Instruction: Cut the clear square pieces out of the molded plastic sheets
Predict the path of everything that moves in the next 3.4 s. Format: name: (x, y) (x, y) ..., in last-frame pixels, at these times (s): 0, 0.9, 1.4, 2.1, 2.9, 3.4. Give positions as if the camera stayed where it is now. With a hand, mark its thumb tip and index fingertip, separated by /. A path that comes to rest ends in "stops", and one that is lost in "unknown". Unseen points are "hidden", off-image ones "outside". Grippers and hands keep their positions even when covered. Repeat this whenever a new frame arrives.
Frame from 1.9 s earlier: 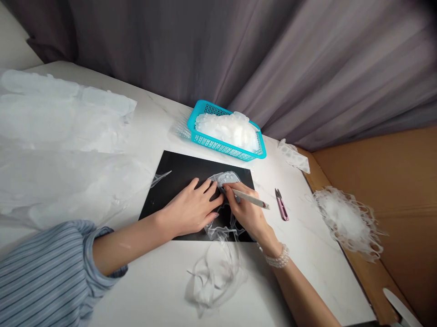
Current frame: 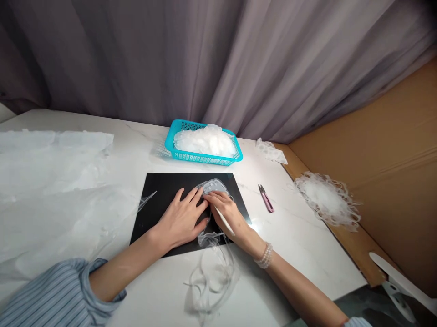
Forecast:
white-handled craft knife: (223, 219) (295, 182) (240, 208) (231, 224) (261, 230) (261, 225)
stringy clear plastic sheet frame: (212, 252) (221, 236) (223, 248) stops
clear square plastic piece: (214, 188) (245, 176) (204, 212) (208, 210) (209, 206) (208, 204)
left hand: (207, 214)/(208, 199) (210, 200)/(212, 199) (214, 205)/(211, 211) (215, 206)/(212, 218) (215, 195)/(221, 189) (209, 191)/(217, 182)
right hand: (211, 204)/(199, 197) (269, 177)/(265, 172) (220, 190)/(218, 201) (216, 197)/(215, 208) (224, 201)/(215, 196) (229, 200)/(225, 190)

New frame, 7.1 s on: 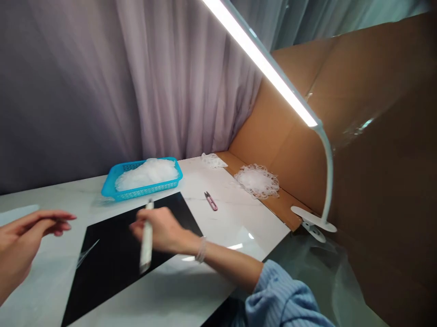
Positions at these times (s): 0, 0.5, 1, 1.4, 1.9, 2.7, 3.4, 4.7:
white-handled craft knife: (147, 236) (75, 322) outside outside (11, 250) (189, 188) (185, 193) (177, 213)
molded clear plastic sheet: hidden hidden outside outside outside (116, 210) (131, 254) (132, 284)

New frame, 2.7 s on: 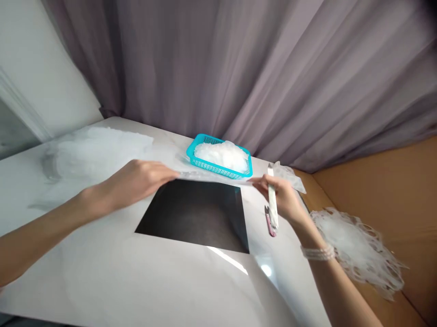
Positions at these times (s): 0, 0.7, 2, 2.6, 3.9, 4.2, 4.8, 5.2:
white-handled craft knife: (272, 198) (260, 197) (240, 212) (230, 231) (278, 216) (239, 230) (261, 221) (225, 223)
molded clear plastic sheet: (208, 178) (195, 221) (184, 244) (185, 248) (185, 235) stops
clear square plastic piece: hidden (220, 194) (217, 195) (221, 196) (214, 216) (212, 223) (210, 218) (215, 218)
left hand: (171, 182)/(180, 182) (206, 287)/(195, 275) (210, 222)/(214, 207) (209, 223)/(212, 206) (218, 204)/(230, 207) (222, 211)/(229, 218) (219, 210)/(223, 215) (218, 210)/(216, 225)
right hand: (254, 185)/(269, 193) (241, 191)/(232, 191) (221, 206)/(216, 207) (217, 210)/(209, 203) (242, 198)/(233, 192) (219, 213)/(219, 206) (237, 197)/(224, 200) (222, 204)/(224, 214)

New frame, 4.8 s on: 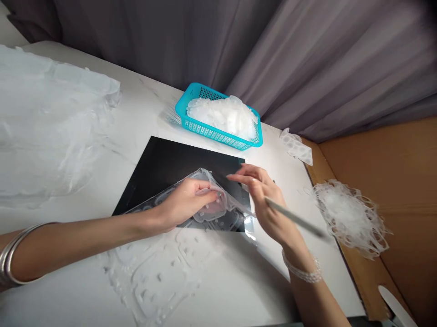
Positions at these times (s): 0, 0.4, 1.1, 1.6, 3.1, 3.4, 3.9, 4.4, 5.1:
white-handled craft knife: (287, 213) (229, 206) (274, 189) (288, 192) (249, 101) (275, 142) (225, 258) (324, 206) (270, 207)
molded clear plastic sheet: (174, 241) (174, 241) (174, 241) (174, 241) (169, 231) (169, 235) (170, 241) (176, 234) (167, 231)
clear square plastic piece: (210, 202) (218, 201) (208, 186) (214, 188) (243, 116) hidden hidden hidden hidden
clear square plastic piece: hidden hidden (223, 215) (223, 215) (223, 215) (223, 215) (227, 209) (228, 192) (228, 192)
left hand: (223, 192)/(227, 197) (222, 193)/(219, 210) (212, 165)/(224, 167) (213, 168)/(228, 168) (203, 189)/(214, 172) (202, 193)/(220, 178) (218, 183)/(226, 180) (232, 166)/(243, 159) (209, 225)/(222, 206)
right hand: (253, 179)/(230, 179) (226, 183)/(228, 195) (226, 188)/(223, 185) (241, 182)/(237, 179) (256, 98)/(253, 105) (266, 138)/(257, 147) (236, 224)/(230, 226) (308, 183)/(274, 189) (236, 200)/(234, 207)

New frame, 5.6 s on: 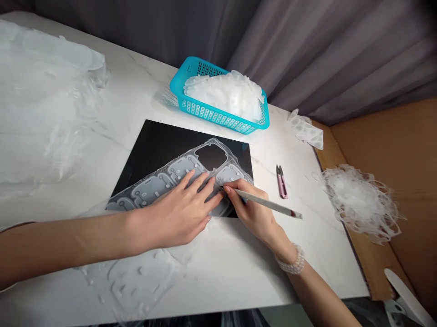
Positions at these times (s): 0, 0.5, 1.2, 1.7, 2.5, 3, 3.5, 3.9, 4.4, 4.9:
white-handled craft knife: (265, 203) (265, 215) (237, 232) (335, 175) (278, 242) (274, 205) (288, 223) (250, 225) (282, 106) (257, 158)
molded clear plastic sheet: (160, 223) (162, 223) (161, 219) (160, 222) (156, 229) (156, 229) (156, 229) (156, 229) (150, 218) (154, 222)
clear square plastic piece: (230, 177) (230, 177) (231, 174) (275, 172) (214, 203) (209, 177) (217, 183) (215, 183) (275, 62) hidden
left hand: (211, 213)/(223, 192) (210, 213)/(222, 192) (210, 212)/(219, 189) (214, 212)/(224, 189) (229, 201)/(229, 201) (218, 164)/(224, 162) (215, 167)/(229, 167) (203, 157)/(224, 165) (202, 154)/(214, 154) (193, 158)/(195, 157)
right hand: (228, 189)/(224, 193) (231, 193)/(226, 197) (222, 196)/(212, 187) (312, 161)/(302, 163) (233, 191)/(256, 205) (259, 171)/(274, 186) (240, 183)/(264, 197) (236, 201)/(239, 217) (277, 74)/(283, 90) (246, 143)/(259, 149)

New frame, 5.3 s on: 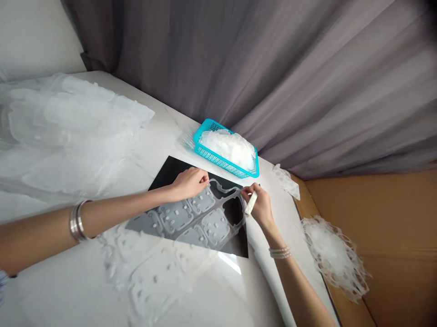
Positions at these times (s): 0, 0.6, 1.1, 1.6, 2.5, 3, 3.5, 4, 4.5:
white-handled craft knife: (251, 203) (235, 205) (229, 205) (231, 218) (206, 233) (291, 190) (267, 229) (227, 226) (235, 200)
molded clear plastic sheet: (174, 243) (182, 234) (178, 232) (179, 235) (178, 235) (183, 233) (179, 232) stops
clear square plastic piece: (201, 201) (201, 201) (201, 201) (201, 201) (202, 189) (245, 185) (194, 212) (194, 219) (195, 193)
left hand: (207, 181)/(206, 186) (188, 214)/(197, 206) (182, 212)/(197, 201) (181, 213)/(195, 203) (179, 215)/(192, 203) (178, 214)/(195, 201) (200, 186)/(209, 202) (201, 211)/(205, 218) (195, 183)/(201, 181)
right hand: (239, 191)/(249, 195) (212, 191)/(202, 189) (202, 196)/(200, 201) (203, 202)/(199, 205) (199, 206)/(192, 198) (259, 182)/(255, 180) (226, 202)/(212, 200) (197, 199)/(217, 209) (231, 185)/(238, 194)

